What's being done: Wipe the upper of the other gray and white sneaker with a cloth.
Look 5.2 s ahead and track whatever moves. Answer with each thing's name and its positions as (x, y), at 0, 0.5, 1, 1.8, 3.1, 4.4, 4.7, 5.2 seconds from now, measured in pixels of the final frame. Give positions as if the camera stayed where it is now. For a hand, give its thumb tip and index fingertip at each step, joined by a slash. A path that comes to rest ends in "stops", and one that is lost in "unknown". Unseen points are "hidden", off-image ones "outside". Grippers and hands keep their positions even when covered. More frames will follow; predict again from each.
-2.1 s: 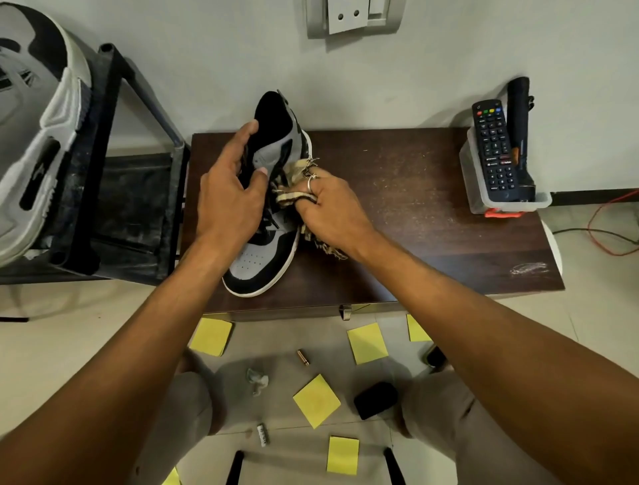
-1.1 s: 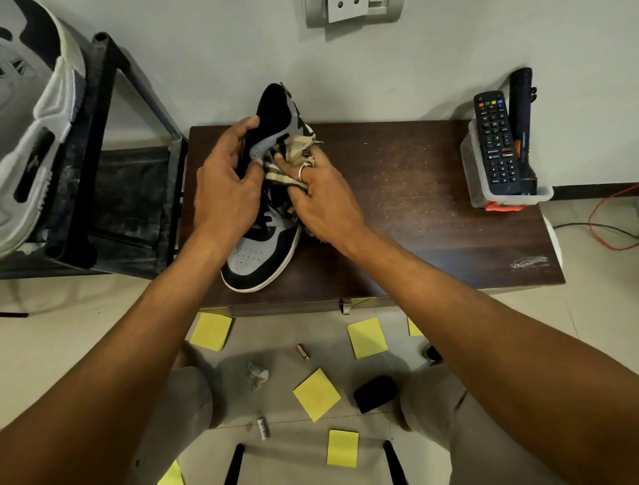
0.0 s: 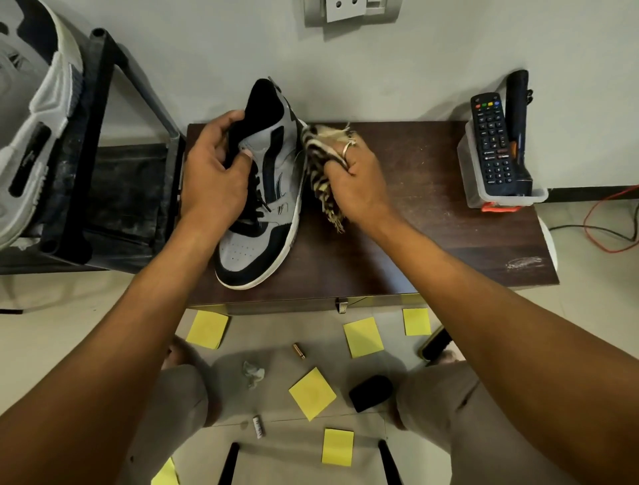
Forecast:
gray, black and white sneaker: (264, 190) (277, 189) (272, 187) (275, 184) (277, 184) (269, 200) (268, 200) (264, 201)
beige and black checked cloth: (323, 168) (308, 205) (296, 173) (300, 189) (305, 222) (317, 177) (315, 177) (306, 194)
left hand: (250, 151)/(244, 113) (271, 173)/(238, 121) (268, 180)/(240, 122) (269, 181)/(243, 120) (269, 179)/(244, 120) (291, 163)/(255, 139) stops
right hand: (327, 162)/(310, 145) (301, 205)/(298, 215) (291, 181)/(288, 156) (299, 198)/(295, 199) (309, 222)/(310, 237) (315, 164)/(308, 166) (313, 167)/(305, 164) (297, 206)/(294, 181)

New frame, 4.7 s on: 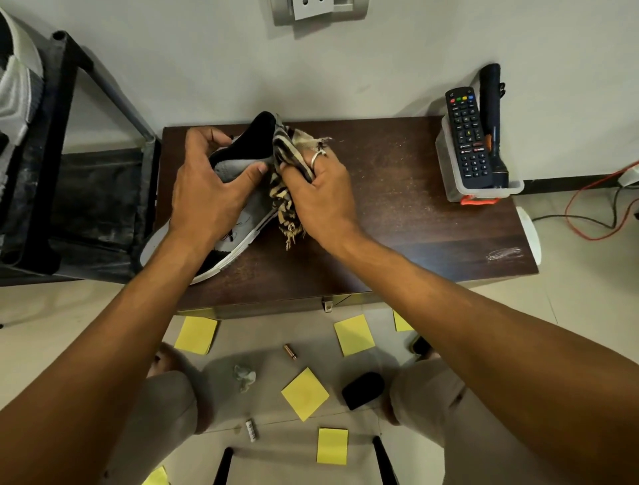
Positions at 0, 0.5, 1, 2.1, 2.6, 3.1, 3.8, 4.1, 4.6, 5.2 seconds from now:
gray, black and white sneaker: (244, 202) (240, 203) (244, 202) (245, 204) (241, 199) (224, 210) (224, 207) (225, 205) (236, 204) (242, 203)
beige and black checked cloth: (291, 177) (283, 194) (309, 203) (285, 212) (264, 218) (257, 178) (255, 203) (246, 209) (303, 184) (321, 192)
left hand: (262, 163)/(227, 141) (261, 163)/(226, 140) (262, 161)/(225, 141) (244, 158)/(225, 140) (243, 155)/(231, 140) (225, 145)/(238, 134) (224, 141)/(236, 133) (227, 146)/(235, 135) (266, 169)/(235, 135) (255, 179)/(251, 143)
right hand: (289, 167)/(280, 164) (274, 207)/(271, 182) (301, 201)/(296, 205) (283, 212)/(280, 199) (264, 239)/(260, 231) (260, 206)/(248, 172) (258, 219)/(250, 199) (245, 227)/(242, 215) (307, 180)/(293, 169) (325, 180)/(312, 185)

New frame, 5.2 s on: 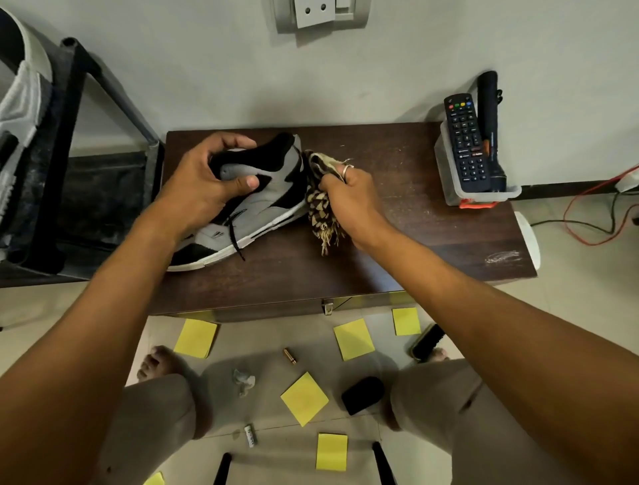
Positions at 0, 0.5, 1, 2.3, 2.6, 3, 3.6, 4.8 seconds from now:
gray, black and white sneaker: (245, 205) (244, 195) (236, 197) (230, 198) (231, 196) (230, 196) (228, 198) (224, 186)
beige and black checked cloth: (323, 195) (319, 195) (316, 198) (308, 200) (310, 203) (310, 190) (323, 204) (298, 212)
left hand: (258, 181)/(254, 146) (281, 199)/(278, 123) (281, 197)/(278, 123) (261, 195)/(276, 122) (261, 193)/(276, 122) (261, 194)/(276, 122) (289, 183)/(286, 144) (281, 163)/(276, 160)
right hand: (326, 183)/(313, 188) (324, 187)/(308, 181) (321, 193)/(315, 203) (309, 223)/(304, 208) (304, 223)/(291, 197) (303, 204)/(297, 176) (327, 192)/(318, 201) (295, 215)/(283, 215)

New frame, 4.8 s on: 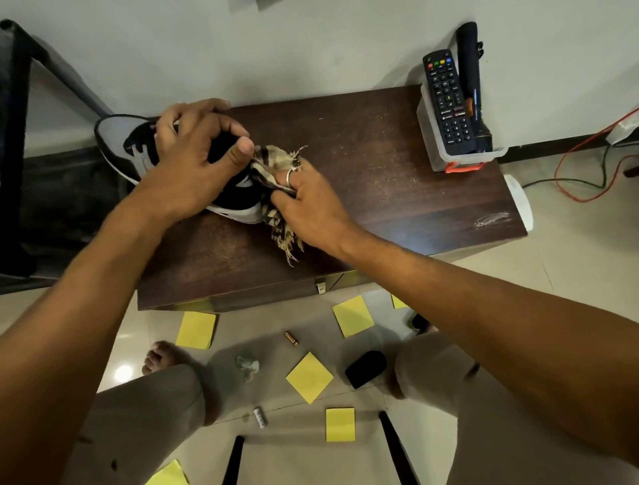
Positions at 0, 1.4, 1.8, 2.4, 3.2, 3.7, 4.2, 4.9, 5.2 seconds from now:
gray, black and white sneaker: (195, 168) (178, 162) (195, 166) (197, 171) (187, 177) (185, 180) (184, 180) (180, 181) (195, 174)
beige and black checked cloth: (278, 190) (239, 183) (281, 165) (258, 186) (259, 204) (239, 209) (237, 220) (250, 232) (256, 172)
left hand: (252, 138)/(248, 136) (205, 120)/(230, 99) (232, 118)/(159, 126) (211, 157)/(180, 128) (203, 174)/(193, 151) (199, 151)/(173, 131) (197, 153)/(176, 134) (192, 156)/(176, 133) (177, 169)/(172, 126)
right hand: (275, 194)/(263, 195) (245, 215)/(220, 195) (286, 165)/(268, 141) (261, 187)/(235, 161) (261, 193)/(259, 207) (241, 212)/(227, 221) (239, 209)/(240, 225) (239, 222)/(244, 234) (250, 168)/(233, 162)

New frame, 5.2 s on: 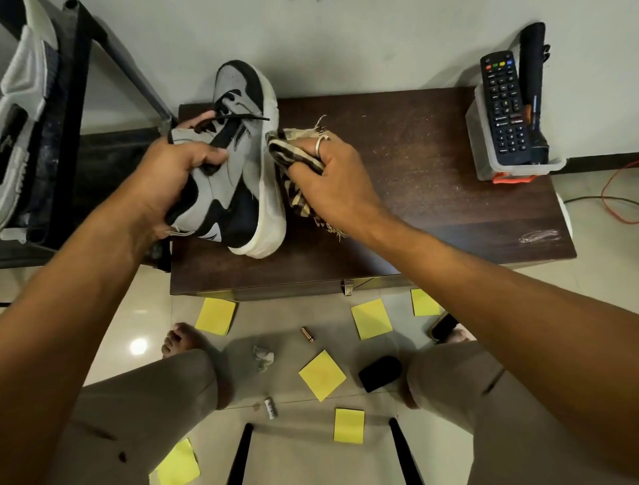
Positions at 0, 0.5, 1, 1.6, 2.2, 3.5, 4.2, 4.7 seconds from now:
gray, black and white sneaker: (238, 165) (230, 158) (240, 166) (240, 167) (242, 163) (244, 162) (249, 170) (261, 172)
beige and black checked cloth: (300, 168) (248, 195) (266, 192) (267, 186) (263, 199) (269, 197) (272, 160) (294, 153)
left hand: (221, 159)/(220, 115) (222, 158)/(222, 118) (239, 156)/(234, 114) (244, 155)/(237, 113) (246, 156)/(240, 116) (217, 99)/(245, 115) (231, 101)/(249, 111) (254, 103)/(270, 128)
right hand: (293, 164)/(277, 156) (256, 224)/(232, 201) (272, 213)/(265, 208) (275, 201)/(265, 195) (265, 216)/(239, 198) (266, 193)/(261, 210) (272, 177)/(248, 152) (289, 155)/(270, 139)

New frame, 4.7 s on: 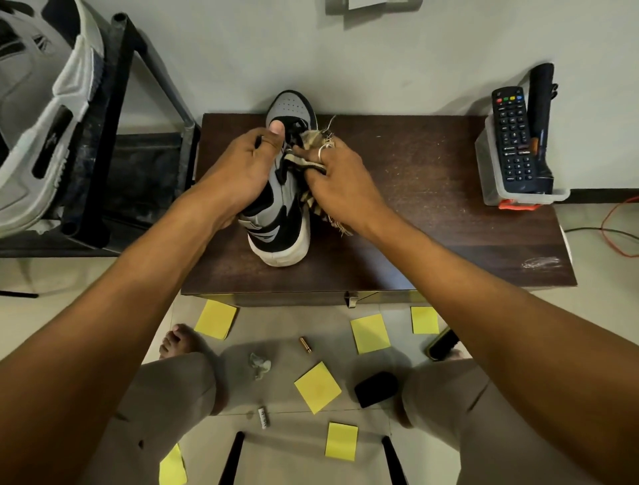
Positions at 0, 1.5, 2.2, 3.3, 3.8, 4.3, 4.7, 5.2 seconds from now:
beige and black checked cloth: (313, 167) (282, 235) (297, 244) (306, 234) (302, 215) (303, 205) (325, 183) (298, 212)
left hand: (280, 118)/(291, 142) (265, 132)/(268, 136) (283, 132)/(283, 135) (280, 130)/(279, 135) (269, 127)/(276, 141) (279, 127)/(288, 149) (285, 132)/(294, 139) (278, 130)/(285, 139)
right hand: (308, 169)/(291, 153) (269, 255)/(270, 241) (288, 268)/(282, 255) (301, 230)/(299, 244) (297, 203)/(296, 217) (295, 201)/(297, 219) (320, 173)/(309, 166) (293, 219)/(279, 209)

